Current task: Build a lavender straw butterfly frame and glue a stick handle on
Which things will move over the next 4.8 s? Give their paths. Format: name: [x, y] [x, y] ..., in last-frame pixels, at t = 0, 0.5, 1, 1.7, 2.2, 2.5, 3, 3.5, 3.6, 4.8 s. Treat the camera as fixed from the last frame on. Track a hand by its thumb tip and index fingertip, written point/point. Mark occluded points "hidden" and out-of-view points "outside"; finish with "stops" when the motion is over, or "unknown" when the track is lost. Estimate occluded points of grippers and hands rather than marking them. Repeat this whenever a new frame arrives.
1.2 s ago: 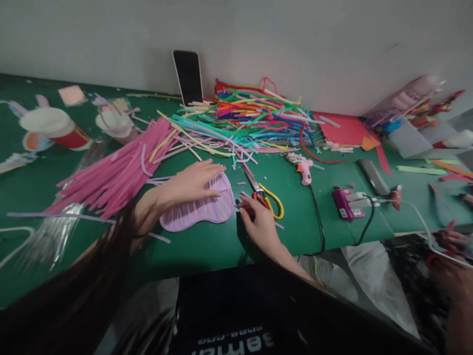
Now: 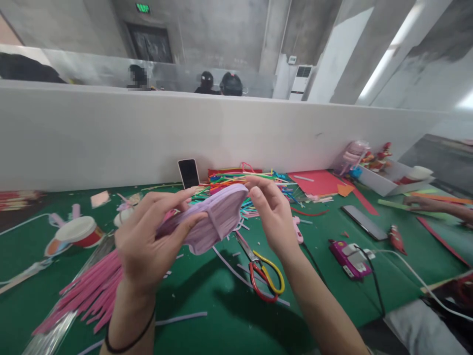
lavender butterfly frame: [211, 217] [201, 224] [193, 225] [190, 220] [200, 222] [200, 225] [202, 224] [205, 227] [205, 227] [202, 221]
left hand: [199, 211]/[197, 189] [200, 219]/[185, 187] [192, 216]/[177, 190] [180, 207]/[167, 185] [182, 202]/[172, 184] [184, 203]/[175, 185] [190, 203]/[181, 186] [190, 201]/[182, 189] [189, 201]/[181, 189] [183, 197]/[175, 188]
right hand: [249, 188]/[245, 181] [222, 199]/[226, 194] [215, 204]/[214, 195] [208, 191]/[203, 185] [223, 190]/[216, 195] [219, 194]/[216, 195] [211, 191]/[209, 194] [219, 190]/[213, 194] [219, 191]/[215, 197] [223, 208]/[219, 205]

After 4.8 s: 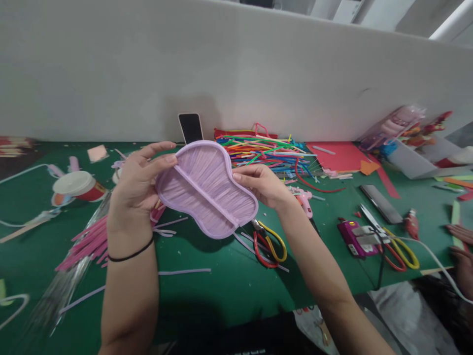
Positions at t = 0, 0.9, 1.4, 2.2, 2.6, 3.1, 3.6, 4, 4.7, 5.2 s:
lavender butterfly frame: [206, 191] [206, 187] [209, 207] [210, 214] [209, 189] [210, 186] [210, 182] [208, 182] [221, 192] [225, 199]
left hand: [182, 160]/[173, 147] [177, 160]/[171, 143] [184, 167]/[184, 149] [197, 169]/[195, 155] [184, 160]/[179, 151] [187, 161]/[182, 154] [185, 158]/[179, 153] [182, 157]/[177, 152] [187, 166]/[190, 158] [196, 177]/[194, 162]
right hand: [232, 178]/[227, 174] [237, 165]/[231, 145] [235, 185]/[222, 181] [239, 198]/[230, 203] [253, 181]/[241, 186] [241, 212]/[242, 203] [241, 203]/[254, 179] [233, 204]/[235, 196] [254, 211]/[253, 204] [260, 213]/[257, 206]

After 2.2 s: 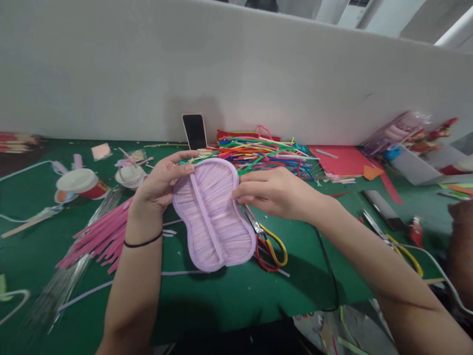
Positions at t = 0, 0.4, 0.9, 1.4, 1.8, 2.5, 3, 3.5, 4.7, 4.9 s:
lavender butterfly frame: [212, 216] [211, 191] [212, 187] [212, 183] [211, 183] [223, 194] [227, 201] [229, 218] [222, 225] [221, 226]
left hand: [200, 170]/[198, 156] [187, 161]/[183, 152] [190, 162]/[185, 154] [188, 159]/[182, 153] [185, 158]/[180, 152] [190, 167]/[193, 158] [199, 178]/[197, 162] [202, 200]/[201, 198] [205, 213]/[207, 210] [202, 211]/[207, 208]
right hand: [241, 200]/[233, 205] [256, 184]/[244, 189] [243, 214]/[245, 206] [244, 205]/[256, 182] [236, 207]/[237, 198] [256, 214]/[255, 206] [261, 216]/[259, 209] [264, 230]/[263, 221] [259, 235]/[251, 230] [257, 237]/[250, 231]

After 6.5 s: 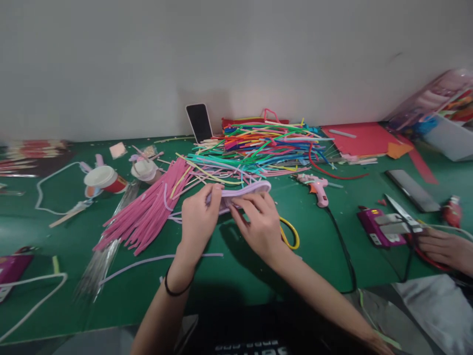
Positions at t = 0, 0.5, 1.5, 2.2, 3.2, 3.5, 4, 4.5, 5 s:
lavender butterfly frame: [236, 193] [239, 193] [234, 192] [235, 190] [215, 204] [203, 207] [207, 213] [225, 224] [229, 232]
left hand: [219, 187]/[226, 190] [225, 194]/[237, 190] [218, 193]/[230, 189] [217, 194]/[229, 190] [204, 205]/[196, 191] [178, 213]/[180, 201] [209, 197]/[208, 191] [203, 181]/[206, 190] [223, 198]/[216, 207]
right hand: [234, 207]/[232, 204] [233, 203]/[231, 204] [224, 201]/[224, 203] [228, 199]/[228, 199] [261, 192]/[266, 180] [242, 200]/[250, 182] [229, 202]/[227, 200] [241, 199]/[239, 205] [236, 200]/[235, 194]

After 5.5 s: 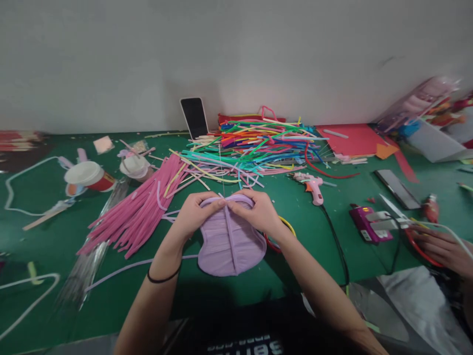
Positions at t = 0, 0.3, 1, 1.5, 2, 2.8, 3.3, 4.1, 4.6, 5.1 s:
lavender butterfly frame: [231, 239] [229, 238] [224, 203] [229, 188] [218, 188] [194, 175] [219, 188] [235, 197] stops
pink hot glue gun: [313, 186] [313, 186] [313, 186] [313, 186] [313, 186] [313, 186] [311, 186] [253, 204] [247, 204] [246, 205]
left hand: [227, 202]/[222, 211] [227, 200]/[223, 207] [198, 183]/[201, 184] [203, 184]/[209, 181] [195, 182]/[201, 174] [155, 181]/[173, 169] [184, 182]/[199, 173] [213, 187]/[232, 182] stops
right hand: [228, 205]/[227, 203] [226, 200]/[228, 204] [258, 187]/[257, 184] [258, 193]/[255, 200] [274, 221]/[277, 218] [274, 231]/[275, 222] [303, 189]/[317, 191] [252, 213]/[261, 212] [245, 213]/[253, 211] [247, 214]/[253, 212]

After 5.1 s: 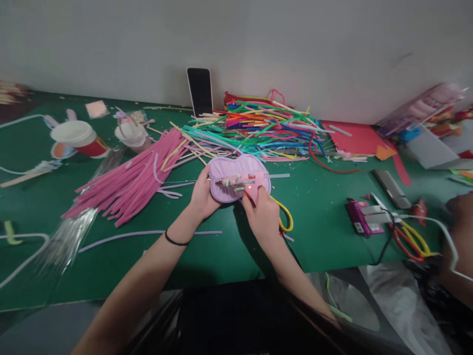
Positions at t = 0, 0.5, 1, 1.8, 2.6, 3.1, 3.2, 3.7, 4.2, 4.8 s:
pink hot glue gun: [246, 185] [246, 185] [245, 188] [246, 194] [253, 196] [244, 190] [244, 190] [245, 193] [246, 195] [248, 197]
right hand: [246, 195]/[252, 194] [247, 194]/[252, 192] [248, 198]/[252, 192] [251, 204]/[253, 200] [256, 206]/[259, 206] [243, 201]/[252, 196] [243, 201]/[251, 198] [248, 205]/[251, 199] [251, 208]/[252, 201] [255, 209]/[254, 202]

